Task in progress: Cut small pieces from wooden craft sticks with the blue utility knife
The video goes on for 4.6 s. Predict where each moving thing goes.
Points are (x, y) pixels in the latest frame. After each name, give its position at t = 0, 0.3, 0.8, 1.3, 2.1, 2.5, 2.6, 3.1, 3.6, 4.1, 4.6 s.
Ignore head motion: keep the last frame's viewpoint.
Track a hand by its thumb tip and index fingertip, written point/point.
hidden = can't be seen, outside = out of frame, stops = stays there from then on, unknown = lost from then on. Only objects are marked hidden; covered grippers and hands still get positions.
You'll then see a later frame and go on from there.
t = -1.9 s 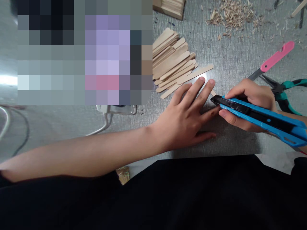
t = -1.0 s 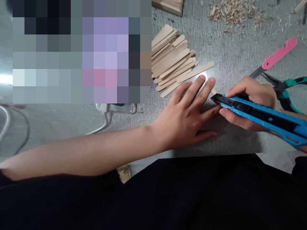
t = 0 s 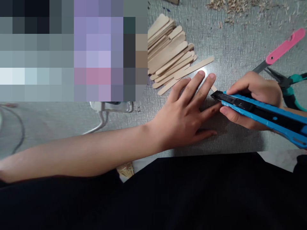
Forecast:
left hand: (214, 131)/(223, 102) (214, 131)/(223, 102) (214, 130)/(223, 102) (214, 131)/(226, 99) (214, 131)/(222, 102) (214, 131)/(224, 103) (214, 132)/(223, 102) (214, 132)/(222, 103) (215, 130)/(221, 101) (216, 129)/(216, 100) (215, 131)/(222, 102)

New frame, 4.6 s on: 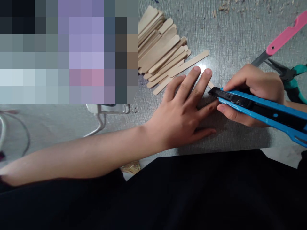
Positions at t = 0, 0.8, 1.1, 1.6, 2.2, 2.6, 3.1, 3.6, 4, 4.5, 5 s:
blue utility knife: (264, 111) (264, 111) (264, 111) (263, 110) (260, 108) (264, 111) (272, 112) (276, 105) (276, 105) (277, 107) (278, 104)
right hand: (221, 109)/(225, 95) (220, 110)/(223, 95) (219, 109)/(223, 95) (217, 110)/(221, 96) (219, 117)/(230, 105) (219, 109)/(224, 96) (221, 110)/(233, 97) (231, 102)/(238, 97) (229, 102)/(234, 95) (233, 107)/(238, 100) (231, 103)/(234, 98)

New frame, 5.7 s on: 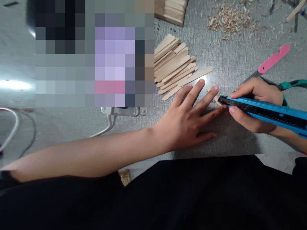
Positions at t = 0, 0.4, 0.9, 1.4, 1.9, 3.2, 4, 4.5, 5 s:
blue utility knife: (267, 111) (266, 111) (263, 111) (264, 111) (263, 111) (262, 111) (257, 110) stops
right hand: (230, 109)/(234, 105) (229, 109)/(233, 104) (229, 110)/(231, 104) (229, 110)/(231, 103) (227, 111)/(231, 103) (227, 111)/(229, 102) (228, 111)/(228, 104) stops

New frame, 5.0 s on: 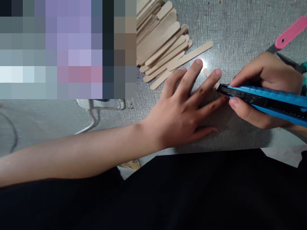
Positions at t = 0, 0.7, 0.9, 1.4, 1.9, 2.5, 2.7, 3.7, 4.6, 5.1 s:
blue utility knife: (272, 102) (273, 103) (273, 103) (272, 103) (272, 102) (269, 102) (269, 102) (263, 101) (268, 102) (270, 102)
right hand: (233, 101)/(232, 95) (232, 102)/(233, 93) (234, 101)/(235, 93) (233, 101)/(233, 95) (229, 99)/(231, 92) (231, 102)/(233, 92) (229, 99)/(228, 92) (232, 100)/(225, 87) (231, 105)/(230, 92) (230, 98)/(228, 88)

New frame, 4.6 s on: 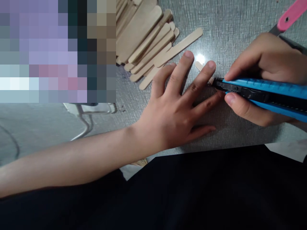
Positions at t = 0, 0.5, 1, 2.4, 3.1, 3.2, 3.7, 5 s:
right hand: (229, 101)/(226, 87) (226, 94)/(225, 82) (226, 93)/(226, 82) (229, 99)/(228, 84) (230, 97)/(229, 86) (230, 97)/(228, 87) (229, 104)/(224, 87) (230, 101)/(226, 88)

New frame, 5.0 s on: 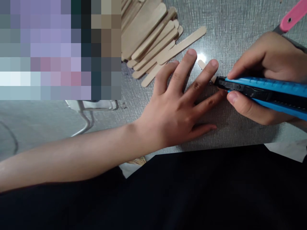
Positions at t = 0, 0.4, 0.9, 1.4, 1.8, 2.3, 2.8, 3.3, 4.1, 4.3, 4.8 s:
blue utility knife: (272, 94) (271, 93) (268, 93) (266, 93) (275, 95) (293, 91) (288, 98) (291, 98) (297, 100) (296, 100) (299, 96)

